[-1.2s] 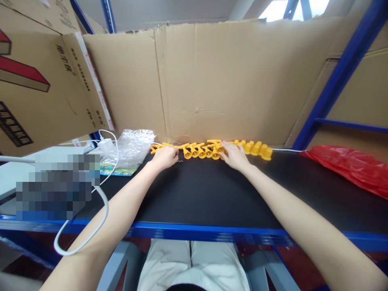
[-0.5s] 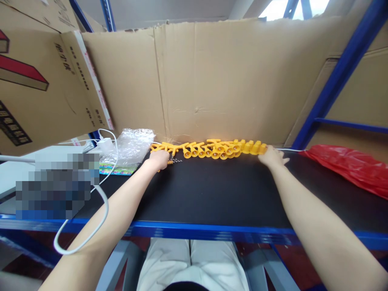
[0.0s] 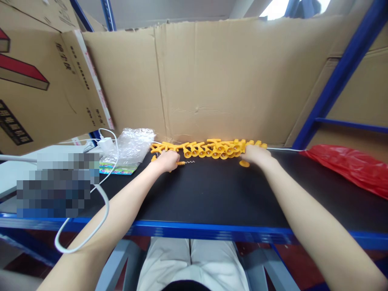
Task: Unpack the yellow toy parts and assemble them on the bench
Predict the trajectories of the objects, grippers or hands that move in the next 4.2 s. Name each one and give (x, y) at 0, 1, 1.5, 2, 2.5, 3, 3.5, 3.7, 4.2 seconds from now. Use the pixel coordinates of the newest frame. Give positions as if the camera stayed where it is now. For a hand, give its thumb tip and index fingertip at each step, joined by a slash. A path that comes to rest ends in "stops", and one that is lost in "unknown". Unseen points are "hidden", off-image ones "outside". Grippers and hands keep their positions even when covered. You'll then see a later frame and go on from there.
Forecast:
yellow T-handle corkscrew: (181, 163) (187, 163) (186, 152) (187, 146) (191, 149) stops
yellow plastic corkscrew sleeve: hidden (212, 161) (210, 155) (208, 152) (210, 152) (210, 152) (208, 151) stops
left hand: (175, 164)/(176, 165) (180, 165)/(182, 162) (184, 158)/(185, 150) (182, 147)/(183, 140) (189, 153)/(189, 146) (187, 157)/(187, 151) stops

